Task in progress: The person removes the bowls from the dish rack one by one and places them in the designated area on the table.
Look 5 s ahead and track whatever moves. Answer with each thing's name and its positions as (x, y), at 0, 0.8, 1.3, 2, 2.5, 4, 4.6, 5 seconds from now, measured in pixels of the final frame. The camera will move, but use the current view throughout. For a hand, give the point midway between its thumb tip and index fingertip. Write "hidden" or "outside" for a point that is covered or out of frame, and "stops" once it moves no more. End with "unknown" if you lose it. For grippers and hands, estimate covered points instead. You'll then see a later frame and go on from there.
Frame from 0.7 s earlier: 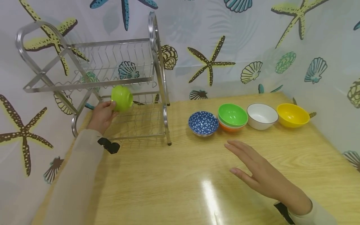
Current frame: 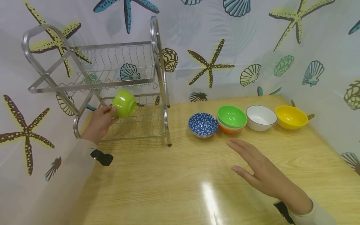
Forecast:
lime green plastic bowl: (124, 104) (124, 109) (132, 122) (145, 132) (164, 137) (205, 140) (214, 144) (215, 145)
left hand: (120, 107) (119, 115) (125, 127) (140, 143) (158, 151) (197, 154) (205, 157) (205, 157)

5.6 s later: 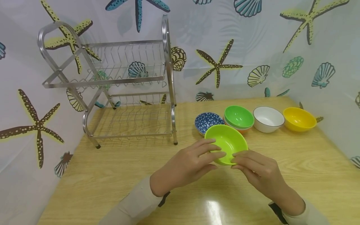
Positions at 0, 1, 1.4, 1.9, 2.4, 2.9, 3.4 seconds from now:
lime green plastic bowl: (226, 144) (252, 128) (279, 117) (300, 112) (306, 112) (302, 114) (301, 114)
left hand: (220, 159) (199, 143) (190, 142) (180, 145) (176, 148) (171, 149) (171, 149)
right hand: (232, 163) (255, 142) (278, 130) (294, 121) (298, 117) (293, 120) (292, 121)

